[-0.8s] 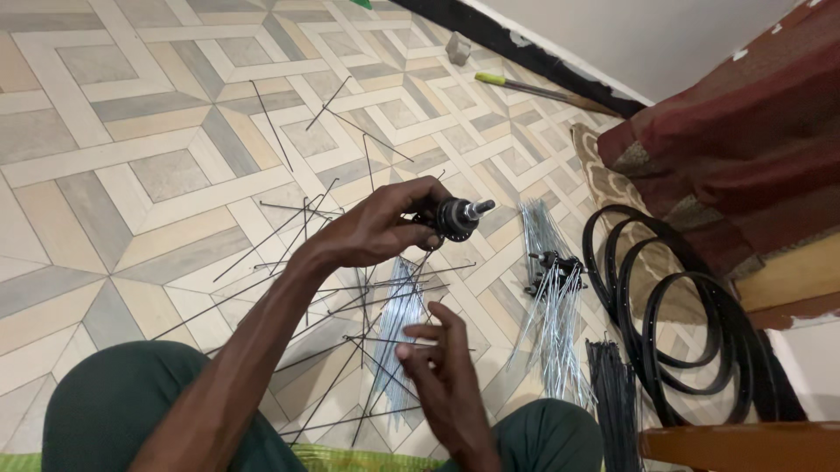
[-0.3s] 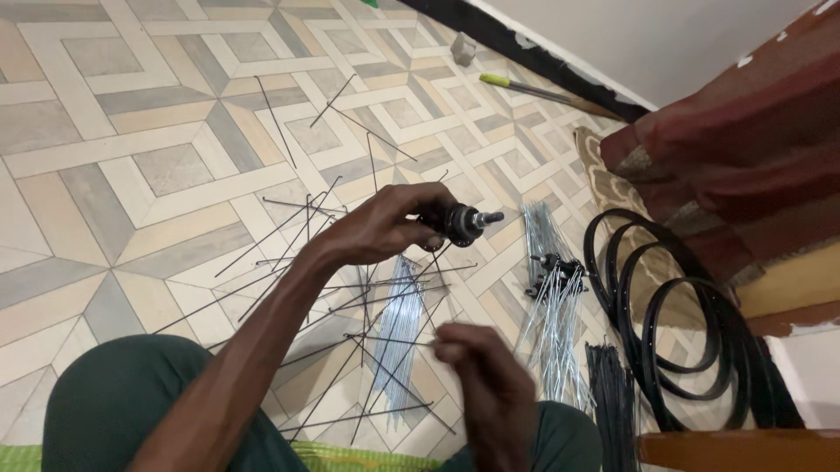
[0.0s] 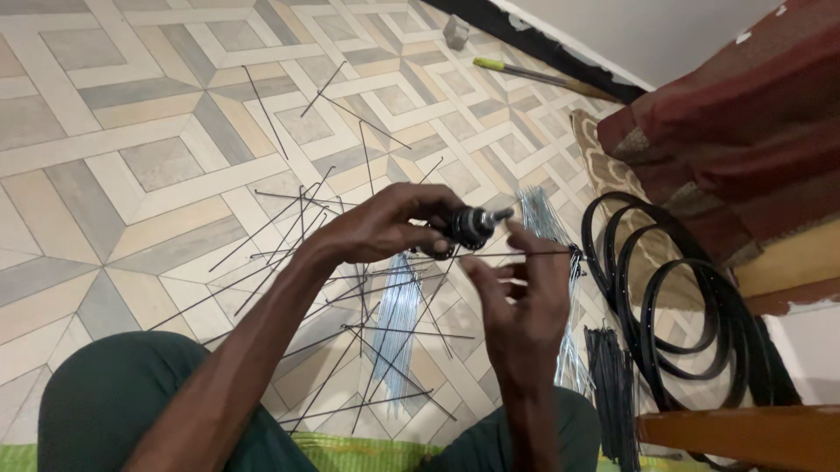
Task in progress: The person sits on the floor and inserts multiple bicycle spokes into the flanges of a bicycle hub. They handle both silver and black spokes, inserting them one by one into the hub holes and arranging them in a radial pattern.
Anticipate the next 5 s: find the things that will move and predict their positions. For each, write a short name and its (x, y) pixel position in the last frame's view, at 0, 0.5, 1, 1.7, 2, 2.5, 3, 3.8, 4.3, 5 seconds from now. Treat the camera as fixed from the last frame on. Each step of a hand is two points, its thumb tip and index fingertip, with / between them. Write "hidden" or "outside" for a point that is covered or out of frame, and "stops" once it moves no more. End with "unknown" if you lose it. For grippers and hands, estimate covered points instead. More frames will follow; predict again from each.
black bicycle hub: (463, 228) (467, 213) (432, 246) (435, 220) (394, 262) (414, 305) (396, 338) (419, 419) (437, 348) (493, 311)
black bicycle spoke: (509, 253) (412, 290) hidden hidden hidden hidden hidden hidden hidden hidden
left hand: (446, 243)/(466, 222) (450, 241)/(468, 213) (417, 263)/(405, 255) (443, 223)/(419, 231) (412, 246)/(402, 262) (398, 283)/(422, 300) (371, 307)/(401, 331) (401, 362)/(390, 396) (374, 272)/(379, 306) (330, 272)/(330, 274)
right hand: (473, 260)/(506, 233) (421, 291)/(429, 280) (402, 301)/(414, 292) (437, 357)/(432, 353) (443, 361)/(440, 359) (409, 386)/(401, 388) (395, 389)/(387, 396) (413, 406)/(402, 378) (423, 363)/(424, 324) (480, 316)/(500, 305)

